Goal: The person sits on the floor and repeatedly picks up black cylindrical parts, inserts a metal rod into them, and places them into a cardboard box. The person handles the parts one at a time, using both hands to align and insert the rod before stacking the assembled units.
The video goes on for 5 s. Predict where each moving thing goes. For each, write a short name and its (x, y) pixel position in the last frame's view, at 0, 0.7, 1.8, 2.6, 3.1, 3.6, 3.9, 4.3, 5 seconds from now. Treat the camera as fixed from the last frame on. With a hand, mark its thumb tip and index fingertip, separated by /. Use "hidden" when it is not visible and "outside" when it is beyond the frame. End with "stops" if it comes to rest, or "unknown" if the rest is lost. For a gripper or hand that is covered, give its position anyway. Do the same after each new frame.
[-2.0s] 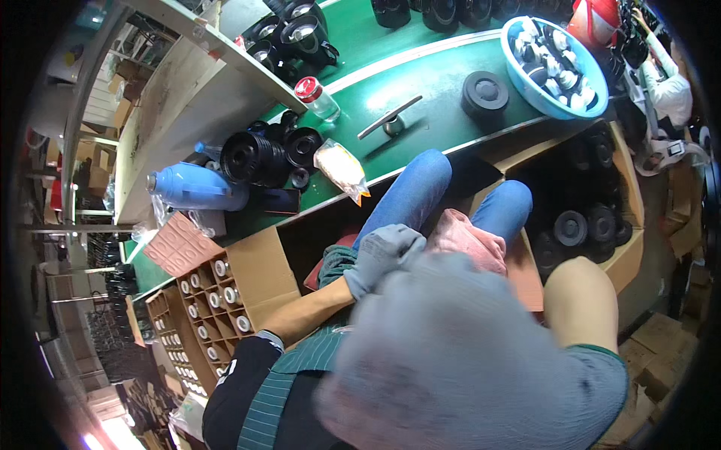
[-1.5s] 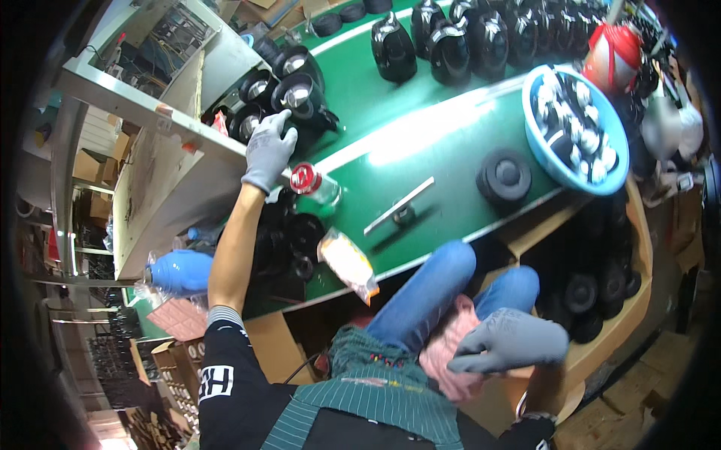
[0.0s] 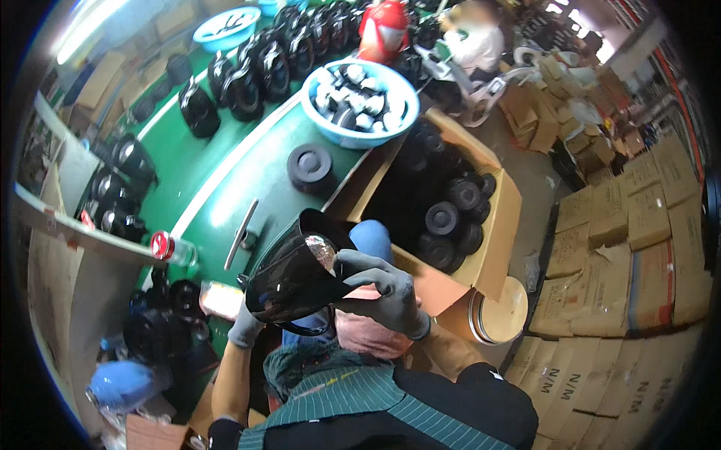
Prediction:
glossy black thermos jug: (295, 270) (271, 285) (291, 297) (302, 309) (326, 299) (329, 318) (331, 332) stops
metal T-handle wrench: (243, 235) (243, 235) (243, 235) (243, 235) (243, 235) (242, 228) (297, 238) (326, 286) (336, 295)
round black base cap: (309, 164) (309, 160) (347, 281) (355, 308) (372, 288) (327, 306) (338, 297) stops
left hand: (279, 297)/(278, 272) (271, 306)/(273, 290) (239, 300)/(247, 279) (262, 322)/(261, 296) (293, 320)/(282, 298) (250, 237)/(237, 222) (293, 260)/(293, 231) (367, 320)/(333, 276) (355, 325)/(332, 277)
right hand: (340, 309)/(346, 284) (301, 185)/(311, 143) (347, 302)/(342, 259) (357, 282)/(338, 268) (368, 274)/(358, 249) (332, 304)/(317, 263) (393, 247)/(355, 228) (318, 239)/(293, 239) (333, 240)/(311, 241)

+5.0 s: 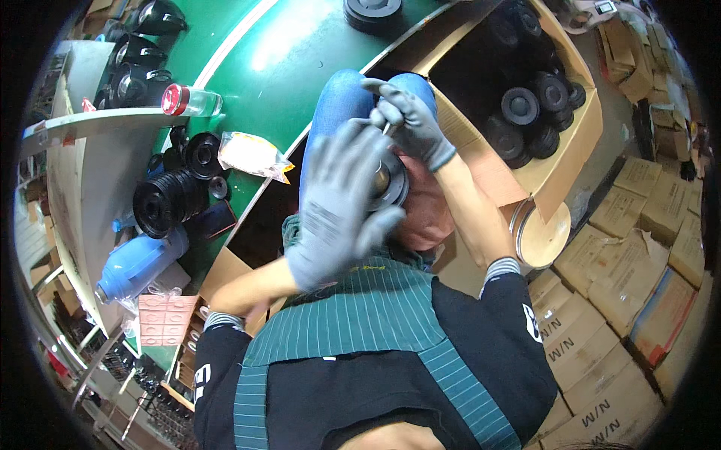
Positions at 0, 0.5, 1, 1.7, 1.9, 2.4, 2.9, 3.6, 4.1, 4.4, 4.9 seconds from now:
glossy black thermos jug: (380, 193) (380, 193) (380, 193) (380, 193) (380, 193) (361, 211) (365, 138) outside outside stops
glossy black thermos jug: (159, 17) (159, 17) (159, 17) (159, 17) (159, 17) (159, 17) (159, 17) (159, 17) (155, 15) (167, 17) (235, 65)
metal T-handle wrench: (381, 157) (348, 177) (374, 185) (341, 181) (342, 178) (252, 77) (261, 93) stops
round black base cap: (389, 182) (389, 182) (389, 182) (370, 187) (365, 189) (356, 192) (417, 103) hidden hidden hidden hidden
left hand: (397, 205)/(381, 133) (329, 109)/(347, 85) (476, 150)/(482, 155) (352, 196)/(344, 175) (346, 192)/(332, 182) (249, 101)/(247, 105) (277, 133)/(250, 104) outside (168, 4)/outside (166, 18)/(165, 5) (222, 103)/(227, 79)
right hand: (391, 88)/(361, 85) (415, 209)/(396, 214) (326, 268)/(307, 250) (343, 110)/(331, 117) (335, 153)/(356, 156) (350, 219)/(365, 154) (410, 154)/(426, 107) (365, 39)/(329, 51) (376, 43)/(337, 48) (361, 35)/(329, 45) (267, 93)/(231, 66)

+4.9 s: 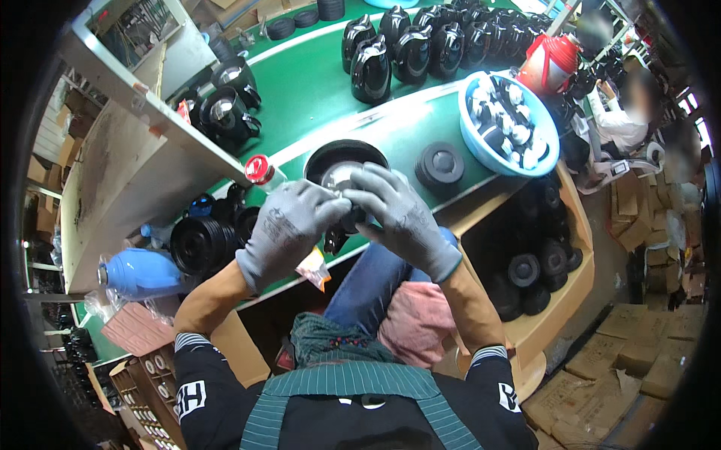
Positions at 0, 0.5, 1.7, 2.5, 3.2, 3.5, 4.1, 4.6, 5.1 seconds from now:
glossy black thermos jug: (344, 186) (351, 274) (345, 268) (351, 276) (374, 290) (361, 284) (367, 301) (374, 297) (396, 323)
round black base cap: (443, 162) (443, 162) (391, 268) (417, 273) (443, 291) (423, 293) (435, 305) (444, 308) (406, 309)
left hand: (328, 216)/(347, 204) (319, 300)/(330, 283) (317, 267)/(325, 251) (296, 263)/(303, 238) (319, 269)/(330, 248) (322, 270)/(325, 248) (324, 282)/(334, 261) (303, 259)/(334, 252) (350, 327)/(366, 311)
right hand: (360, 224)/(351, 193) (385, 331)/(396, 317) (373, 314)/(388, 239) (426, 291)/(426, 238) (450, 280)/(427, 249) (436, 329)/(455, 268) (431, 301)/(428, 263) (452, 309)/(448, 261) (423, 293)/(412, 282)

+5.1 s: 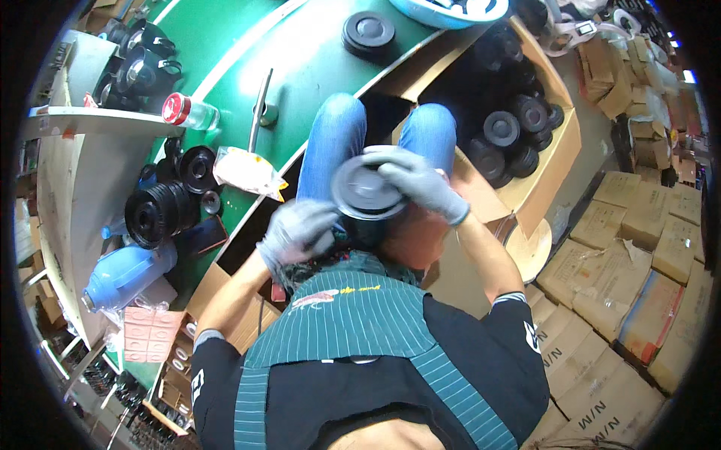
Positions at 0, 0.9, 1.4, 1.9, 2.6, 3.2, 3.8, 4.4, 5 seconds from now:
glossy black thermos jug: (366, 207) (357, 229) stops
metal T-handle wrench: (263, 111) (346, 174) (335, 182) (344, 194) (354, 223) (361, 181) (344, 182) (369, 193) (348, 160)
round black base cap: (370, 187) (355, 210) stops
left hand: (323, 230)/(331, 206) (371, 202)/(361, 132) (309, 170)/(295, 128) (301, 145)/(308, 120) (372, 112)/(383, 89) (361, 182)/(338, 187) (353, 194)/(329, 197) (382, 128)/(381, 148) (323, 120)/(329, 127)
right hand: (385, 164)/(369, 156) (380, 113)/(358, 109) (366, 125)/(347, 125) (396, 168)/(369, 178) (348, 155)/(294, 163) (359, 84)/(309, 101) (382, 112)/(396, 142) (403, 245)/(409, 255) (391, 226)/(403, 165)

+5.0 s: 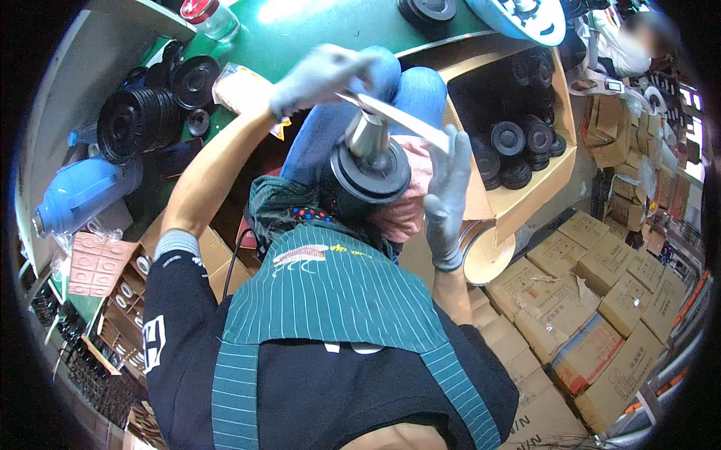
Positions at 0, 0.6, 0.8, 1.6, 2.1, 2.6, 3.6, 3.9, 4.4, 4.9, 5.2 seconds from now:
glossy black thermos jug: (360, 191) (406, 120) (365, 72) outside outside stops
metal T-handle wrench: (377, 118) (318, 31) stops
round black base cap: hidden (472, 105) (442, 50) hidden hidden hidden hidden hidden hidden hidden hidden
round black base cap: (370, 169) (473, 105) (442, 50) hidden hidden hidden hidden hidden hidden hidden hidden
stack of black base caps: hidden hidden hidden (495, 153) (475, 158) (466, 163) (470, 178) (470, 175) (491, 172) (484, 43) outside
left hand: (367, 68)/(364, 77) (306, 87)/(295, 47) (322, 115)/(309, 71) unknown
right hand: (406, 199)/(437, 143) (451, 153)/(478, 120) (444, 85)/(423, 73) (490, 191)/(479, 181) (472, 164)/(487, 176) (477, 162)/(476, 179) (493, 172)/(479, 176) (499, 169)/(482, 172) (531, 184)/(515, 180) (551, 72)/(534, 52) outside

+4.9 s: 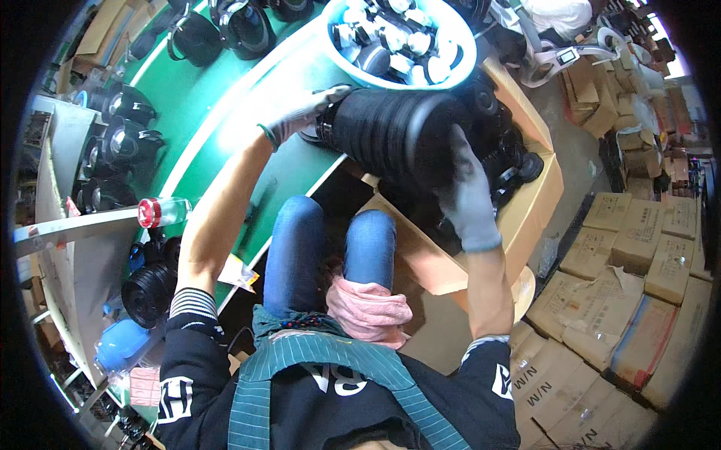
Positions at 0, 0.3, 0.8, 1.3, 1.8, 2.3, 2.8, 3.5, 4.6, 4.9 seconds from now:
stack of black base caps: (394, 133) (358, 85) (322, 81) (306, 95) (310, 100) (308, 101) (300, 75) (302, 82) stops
short stack of black base caps: hidden hidden hidden (298, 55) (218, 116) (236, 131) (243, 112) stops
left hand: (343, 90)/(346, 98) (301, 85)/(304, 98) (283, 83)/(291, 78) (262, 51)/(274, 34) (197, 113)/(206, 99) (214, 119)/(234, 119) (221, 100)/(238, 100) (407, 204)/(407, 188) (405, 200)/(402, 202) (410, 206)/(420, 203)
right hand: (463, 139)/(438, 123) (392, 51)/(385, 61) (311, 25)/(331, 42) (293, 31)/(314, 32) (218, 101)/(240, 91) (338, 117)/(321, 127) (314, 90)/(309, 101) (420, 220)/(435, 197) (423, 236)/(435, 227) (417, 235)/(434, 226)

